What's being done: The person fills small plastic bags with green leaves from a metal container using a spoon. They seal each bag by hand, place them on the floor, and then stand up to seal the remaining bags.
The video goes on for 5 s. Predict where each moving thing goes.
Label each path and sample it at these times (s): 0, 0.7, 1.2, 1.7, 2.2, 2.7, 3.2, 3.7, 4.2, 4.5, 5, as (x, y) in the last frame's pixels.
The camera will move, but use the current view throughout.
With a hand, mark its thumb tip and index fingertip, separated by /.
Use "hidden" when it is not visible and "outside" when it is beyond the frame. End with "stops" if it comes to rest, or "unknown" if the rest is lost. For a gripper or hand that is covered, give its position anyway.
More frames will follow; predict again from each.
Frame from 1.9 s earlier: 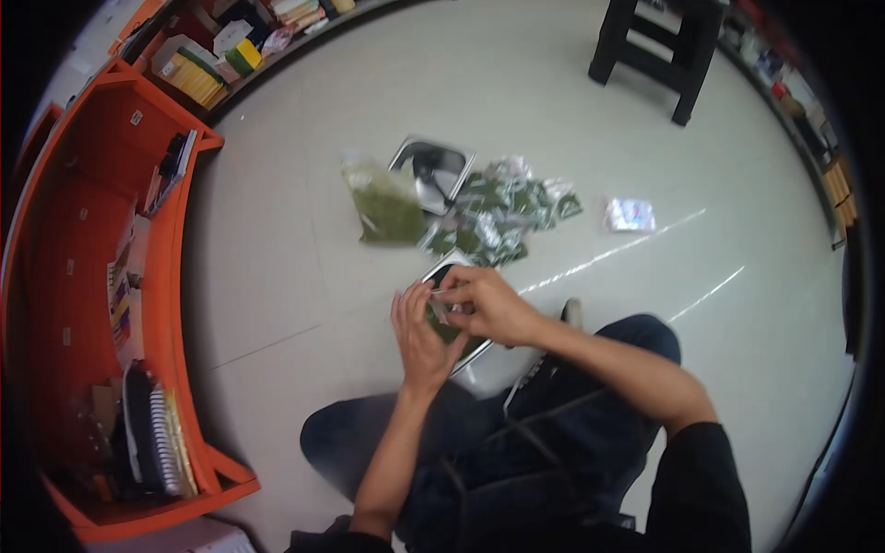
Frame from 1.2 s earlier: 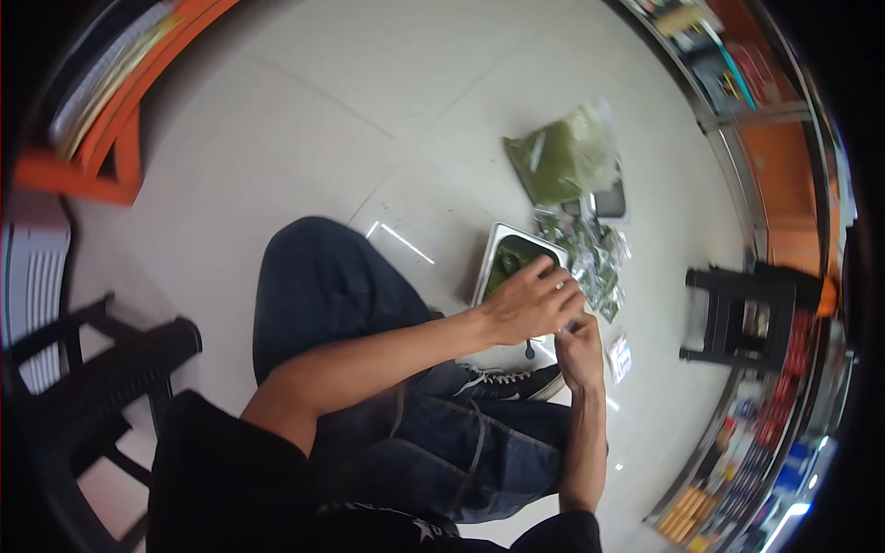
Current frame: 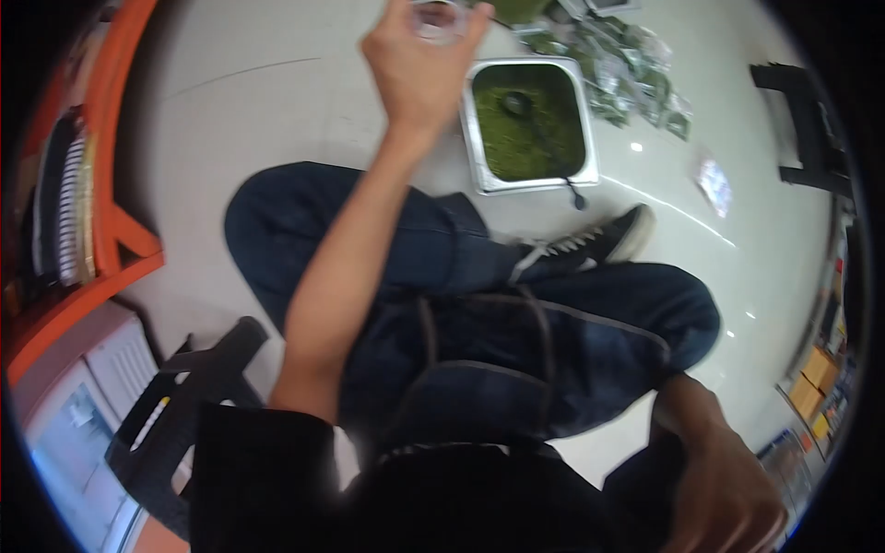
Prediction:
small clear zip bag: (436, 19) (451, 30) (474, 26) (453, 18) (435, 44) (450, 58) (447, 59) (452, 59) (464, 62) (469, 68) (439, 52)
black long-handled spoon: (542, 142) (542, 142) (542, 142) (542, 142) (542, 142) (545, 132) (552, 177) (562, 122) (552, 122) (543, 125) (570, 115)
left hand: (480, 10)/(452, 6) (522, 53)/(493, 45) (487, 9)/(452, 4) (498, 12)/(466, 7) (476, 30)/(459, 39) (493, 50)/(485, 61) (492, 52)/(479, 63) (495, 57)/(484, 65) (511, 53)/(498, 61) (513, 54)/(505, 63) (486, 46)/(473, 57)

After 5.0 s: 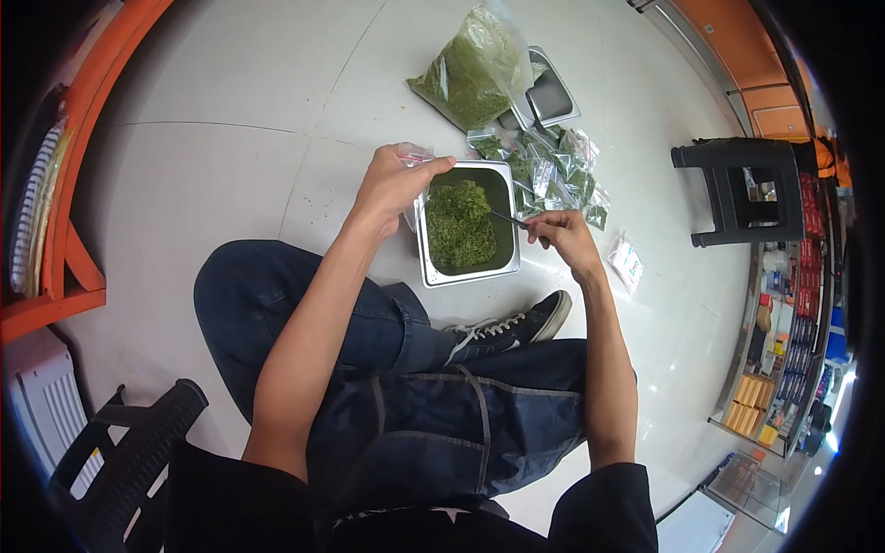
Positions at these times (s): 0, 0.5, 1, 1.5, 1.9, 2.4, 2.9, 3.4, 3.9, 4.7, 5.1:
small clear zip bag: (413, 160) (415, 158) (415, 158) (416, 157) (416, 160) (418, 161) (425, 160) (466, 185) (475, 195) (489, 207) (484, 198)
black long-handled spoon: (505, 217) (507, 219) (506, 219) (504, 221) (505, 220) (504, 219) (521, 201) (525, 204) (519, 208) (514, 224) (528, 215)
left hand: (455, 162)/(439, 168) (452, 165)/(434, 167) (452, 164)/(438, 169) (451, 167)/(434, 168) (453, 166)/(436, 169) (453, 168)/(435, 169) (446, 167)/(427, 159) (460, 191)/(467, 170) (456, 197)/(475, 171) (481, 213)/(497, 188) (496, 211)/(491, 174)
right hand: (533, 231)/(523, 225) (533, 229)/(527, 231) (530, 229)/(523, 229) (529, 229)/(522, 229) (528, 230)/(521, 231) (529, 229)/(523, 230) (551, 219)/(544, 215) (563, 220)/(556, 217) (555, 225)/(551, 220) (543, 240)/(541, 232) (565, 244)/(560, 224)

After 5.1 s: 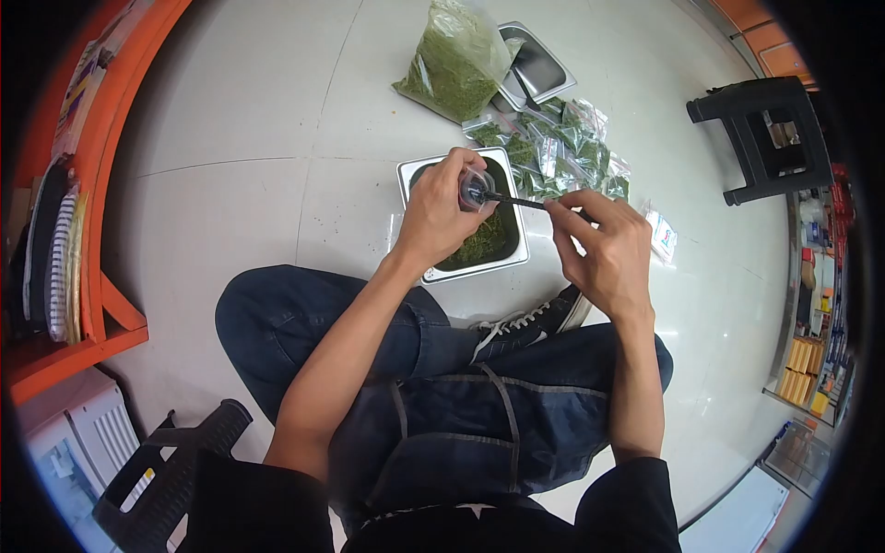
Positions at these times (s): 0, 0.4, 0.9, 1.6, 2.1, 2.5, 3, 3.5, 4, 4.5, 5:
small clear zip bag: (474, 191) (460, 181) (437, 169) (493, 192) (499, 194) (500, 202) (498, 204) (500, 206) stops
black long-handled spoon: (517, 202) (522, 190) (503, 201) (517, 240) stops
left hand: (491, 201)/(476, 165) (483, 191)/(459, 152) (490, 173)/(439, 142) (477, 170)/(476, 165) (484, 177)/(486, 173) (490, 188)/(491, 186) (495, 197)/(492, 190) (501, 202)/(497, 195) stops
right hand: (564, 226)/(553, 205) (582, 214)/(576, 206) (520, 205)/(520, 185) (516, 188)/(517, 190) (526, 185)/(530, 186) (526, 194)/(529, 187) (519, 200)/(525, 198) (519, 207)/(521, 201) (520, 209)/(521, 203) (522, 207)/(524, 201) (526, 210)/(530, 208)

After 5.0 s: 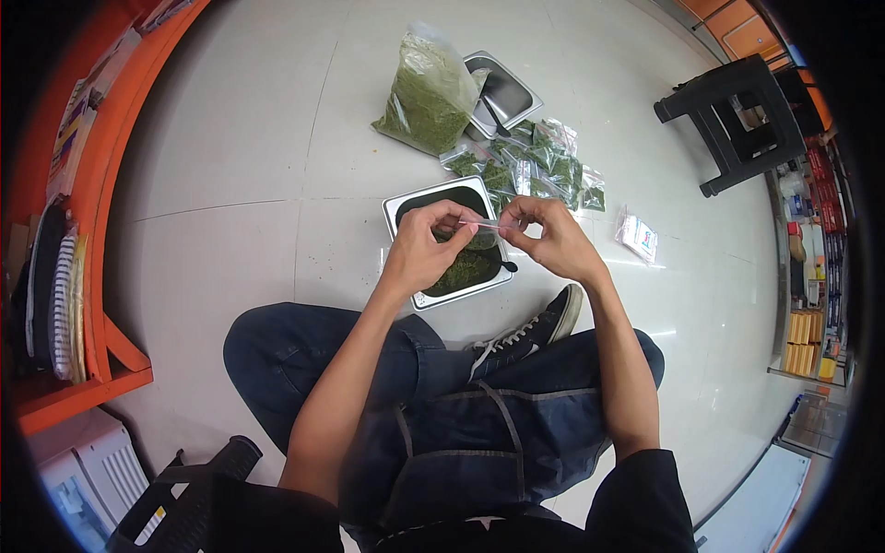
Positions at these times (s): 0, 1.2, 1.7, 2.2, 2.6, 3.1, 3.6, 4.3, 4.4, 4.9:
small clear zip bag: (483, 234) (484, 228) (484, 230) (498, 234) (498, 237) (490, 229) (491, 233) (488, 213) (484, 216) (486, 224)
left hand: (473, 228)/(474, 222) (473, 219)/(475, 211) (473, 220)/(471, 215) (481, 225)/(479, 224) (475, 224)/(471, 223) (476, 221)/(473, 218) (482, 230)/(481, 218) (478, 208)/(481, 200) (470, 211)/(472, 207) (468, 214)/(471, 214)
right hand: (503, 232)/(507, 229) (503, 223)/(506, 216) (499, 228)/(499, 222) (496, 237)/(498, 224) (492, 237)/(495, 225) (499, 228)/(499, 219) (508, 235)/(512, 232) (503, 203)/(498, 201) (502, 206)/(497, 201) (504, 224)/(502, 217)

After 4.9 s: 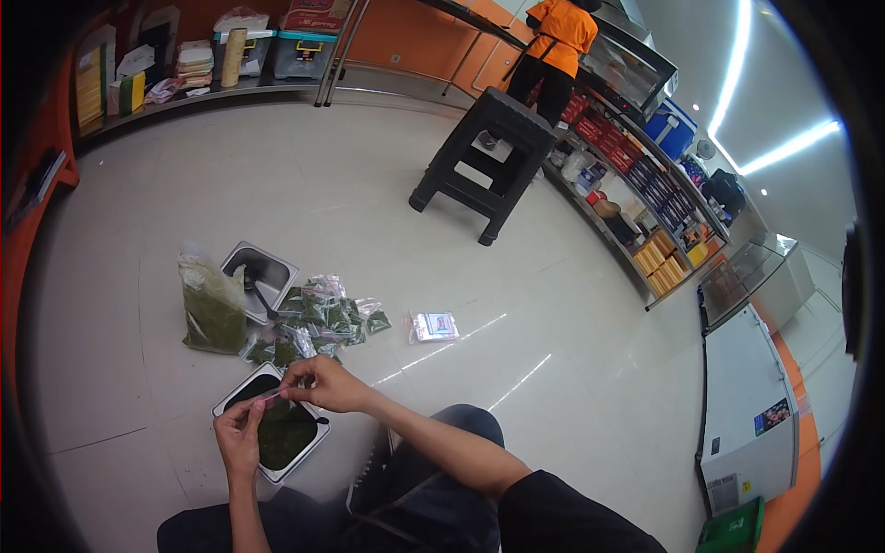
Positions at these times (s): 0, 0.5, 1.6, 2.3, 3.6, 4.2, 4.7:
small clear zip bag: (277, 402) (293, 355) (441, 241) hidden hidden hidden hidden
left hand: (261, 402)/(265, 399) (258, 397)/(269, 399) (252, 396)/(265, 399) (220, 389)/(237, 393) unknown
right hand: (288, 397)/(285, 392) (312, 354)/(311, 350) (445, 250)/(443, 252) (347, 309)/(348, 306) (417, 319)/(420, 317) (423, 330)/(428, 318) (430, 333)/(433, 327)

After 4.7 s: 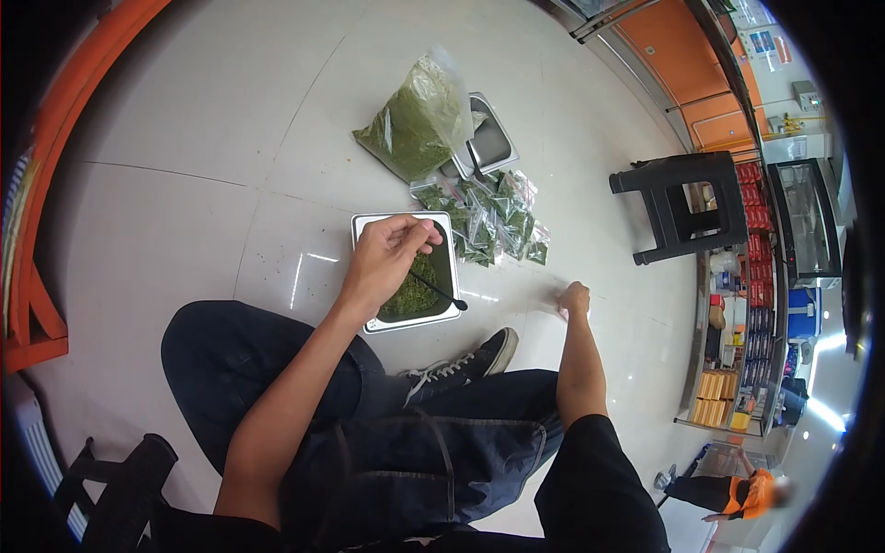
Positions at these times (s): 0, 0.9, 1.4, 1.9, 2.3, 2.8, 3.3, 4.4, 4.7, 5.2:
small clear zip bag: hidden (476, 281) (468, 276) (455, 271) (460, 268) (459, 267) (462, 272) (475, 269) (467, 268) (445, 261)
left hand: (430, 223)/(439, 234) (463, 258)/(466, 239) (448, 258)/(453, 250) (445, 261)/(445, 248) (454, 261)/(451, 257) (455, 261)/(450, 257) (462, 264)/(453, 260) (472, 273)/(462, 263) (465, 268)/(457, 263) (452, 275)/(439, 277)
right hand: (564, 296)/(568, 293) (495, 274)/(492, 274) (509, 265)/(504, 265) (513, 249)/(521, 240) (459, 284)/(470, 265) (464, 280)/(466, 260) (470, 280)/(468, 267) (474, 277)/(474, 268) (470, 277)/(478, 269) (464, 292)/(466, 250)

